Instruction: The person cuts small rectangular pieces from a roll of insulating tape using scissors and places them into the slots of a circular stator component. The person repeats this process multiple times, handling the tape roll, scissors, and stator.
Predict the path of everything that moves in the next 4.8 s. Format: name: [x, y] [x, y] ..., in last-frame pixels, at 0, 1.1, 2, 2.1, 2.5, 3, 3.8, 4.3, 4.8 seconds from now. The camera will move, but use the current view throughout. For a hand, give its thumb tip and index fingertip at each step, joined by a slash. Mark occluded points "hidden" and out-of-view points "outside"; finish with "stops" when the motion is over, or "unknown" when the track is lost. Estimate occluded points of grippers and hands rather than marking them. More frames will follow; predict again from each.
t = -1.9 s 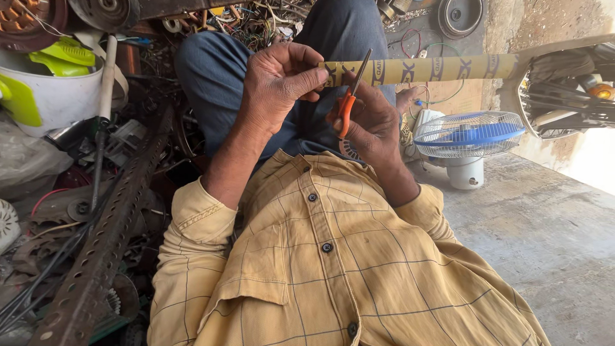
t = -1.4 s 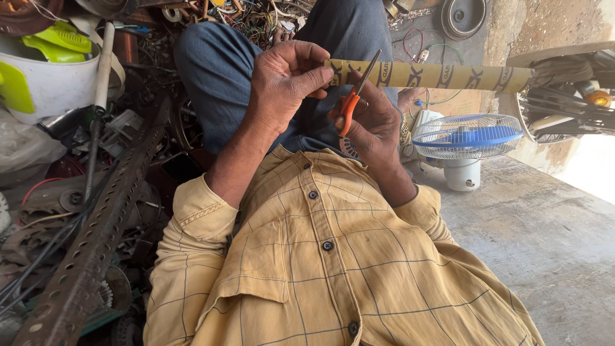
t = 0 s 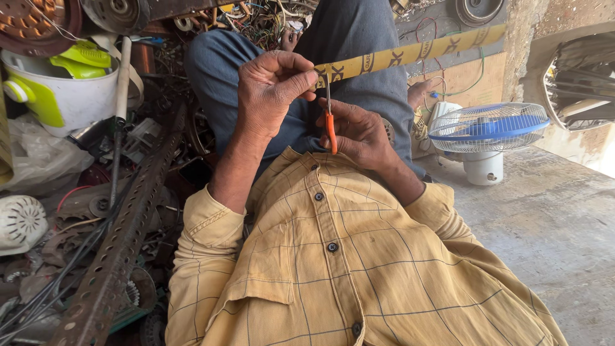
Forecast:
orange-handled scissors: [330, 113] [372, 100] [397, 104] [385, 103] [352, 108] [346, 121] [350, 108] [356, 124] [341, 111]
long yellow printed insulation strip: [410, 54] [437, 17] [487, 79] [472, 72] [436, 77] [422, 97] [429, 102] [405, 59] [409, 62]
left hand: [312, 73]/[309, 65] [332, 77]/[328, 69] outside [341, 41]/[337, 19] [321, 79]/[320, 63] [322, 85]/[323, 76] [331, 86]/[333, 76] [316, 63]/[313, 55] [316, 62]/[313, 55]
right hand: [329, 143]/[323, 101] [356, 133]/[369, 81] [377, 131]/[402, 85] [367, 129]/[391, 81] [339, 137]/[355, 89] [337, 145]/[345, 98] [346, 135]/[348, 94] [353, 151]/[352, 108] [337, 142]/[332, 96]

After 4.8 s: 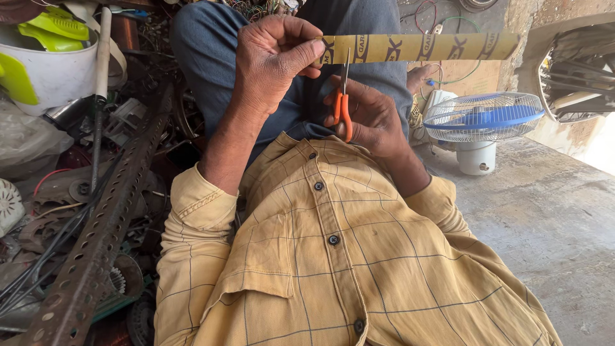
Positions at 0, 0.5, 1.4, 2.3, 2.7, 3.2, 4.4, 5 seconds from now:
orange-handled scissors: [344, 97] [333, 95] [332, 99] [386, 90] [389, 86] [364, 89] [352, 102] [350, 103]
long yellow printed insulation strip: [419, 47] [413, 43] [423, 59] [448, 98] [442, 87] [408, 78] [418, 88] [418, 94]
left hand: [320, 43]/[318, 36] [323, 40]/[319, 36] [321, 60]/[316, 54] outside outside [325, 78]/[325, 66] stops
right hand: [339, 130]/[335, 81] [331, 129]/[328, 81] [330, 128]/[325, 88] [370, 113]/[393, 68] [374, 113]/[389, 64] [356, 121]/[359, 74] [348, 127]/[349, 81] [347, 128]/[349, 82]

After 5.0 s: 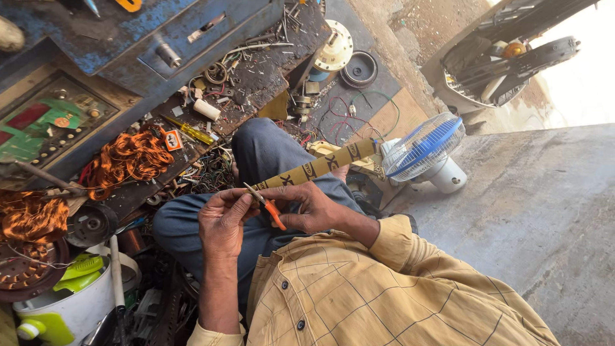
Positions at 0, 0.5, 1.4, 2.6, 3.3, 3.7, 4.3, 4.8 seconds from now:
orange-handled scissors: [267, 205] [268, 188] [262, 187] [268, 183] [270, 200] [272, 197] [266, 200] [264, 200]
long yellow printed insulation strip: [313, 169] [303, 157] [297, 157] [282, 153] [278, 147] [281, 148] [272, 148] [261, 152]
left hand: [245, 196]/[244, 189] [242, 180]/[241, 180] [239, 177]/[237, 176] [230, 179]/[230, 177] [226, 179]/[226, 175] [229, 180]/[229, 177] [231, 180]/[230, 177] [235, 181]/[234, 177]
right hand: [278, 221]/[257, 193] [276, 207]/[260, 177] [270, 205]/[255, 174] [275, 204]/[262, 172] [284, 226]/[261, 192] [285, 223]/[262, 190] [275, 224]/[260, 193] [273, 223]/[257, 193]

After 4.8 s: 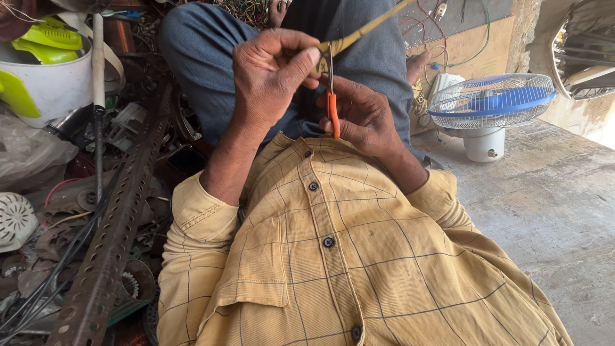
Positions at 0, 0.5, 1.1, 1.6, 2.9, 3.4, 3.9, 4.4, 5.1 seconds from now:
orange-handled scissors: [332, 94] [326, 94] [374, 77] [404, 87] [351, 61] [340, 105] [325, 98] [327, 95] [324, 114]
long yellow printed insulation strip: [370, 27] [400, 73] [428, 76] [452, 94] [390, 46] [376, 21] [389, 31] [396, 46] [385, 59]
left hand: [315, 49]/[314, 43] [316, 59]/[311, 55] outside/[326, 9] outside [311, 53]/[308, 44] [280, 39]/[278, 29] [300, 47]/[296, 37] [306, 52]/[304, 44] [298, 43]/[291, 38]
right hand: [329, 127]/[326, 80] [322, 124]/[322, 82] [361, 105]/[383, 52] [385, 114]/[410, 68] [339, 100]/[347, 42] [341, 136]/[335, 84] [326, 137]/[317, 82] [328, 130]/[321, 81] [332, 130]/[326, 90]

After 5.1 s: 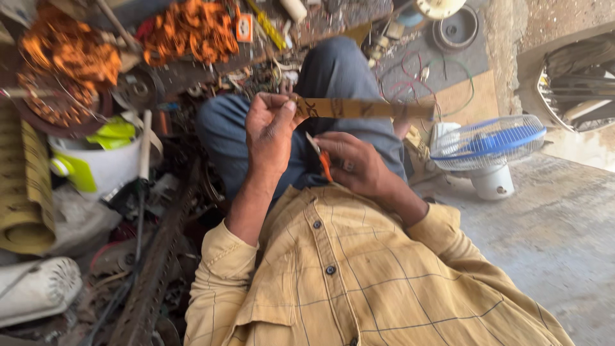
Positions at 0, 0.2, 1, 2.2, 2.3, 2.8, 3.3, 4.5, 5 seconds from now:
orange-handled scissors: [321, 157] [357, 131] [385, 102] [352, 115] [348, 130] [327, 139] [323, 138] [343, 120] [383, 8]
long yellow printed insulation strip: [363, 109] [417, 126] [439, 100] [345, 103] [324, 97] [320, 97] [328, 94] outside outside
left hand: [293, 105]/[289, 102] [327, 111]/[323, 105] [310, 45]/[306, 32] [308, 102]/[304, 97] [300, 98]/[295, 93] [296, 97]/[292, 93] [302, 100]/[298, 96] [305, 1]/outside [313, 3]/outside
right hand: [330, 170]/[320, 137] [350, 151]/[358, 109] [371, 131]/[384, 87] [344, 145]/[349, 102] [344, 157]/[345, 115] [333, 172]/[322, 128] [327, 165]/[319, 126] [343, 144]/[344, 110] [377, 29]/[387, 7]

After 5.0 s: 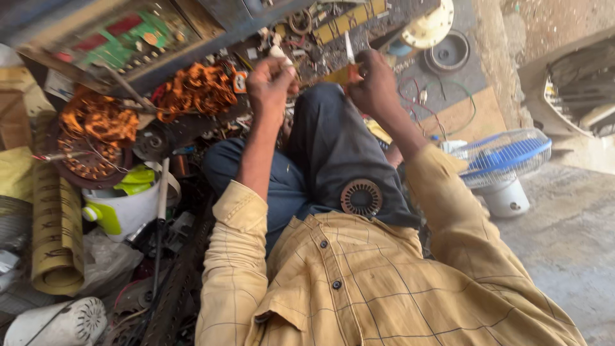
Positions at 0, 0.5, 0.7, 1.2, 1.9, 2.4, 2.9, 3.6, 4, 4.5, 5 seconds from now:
small yellow insulation piece: hidden [284, 56] [297, 72] [308, 170] [294, 182] [290, 185] [297, 194] [298, 189] [301, 192] [301, 189] hidden
left hand: [291, 67]/[285, 56] [287, 52]/[284, 44] [288, 70]/[288, 62] [303, 171]/[299, 167] [292, 188]/[285, 181] [283, 189]/[277, 190] [287, 188]/[292, 194] [291, 194]/[288, 187] [296, 190]/[291, 191] stops
right hand: [350, 79]/[355, 61] [314, 54]/[317, 59] [312, 56]/[306, 51] [313, 164]/[313, 160] [301, 177]/[301, 177] [294, 189]/[296, 180] [309, 184]/[304, 183] [308, 191]/[307, 185] [306, 187]/[306, 185] [304, 184]/[304, 182] [307, 181]/[308, 179]

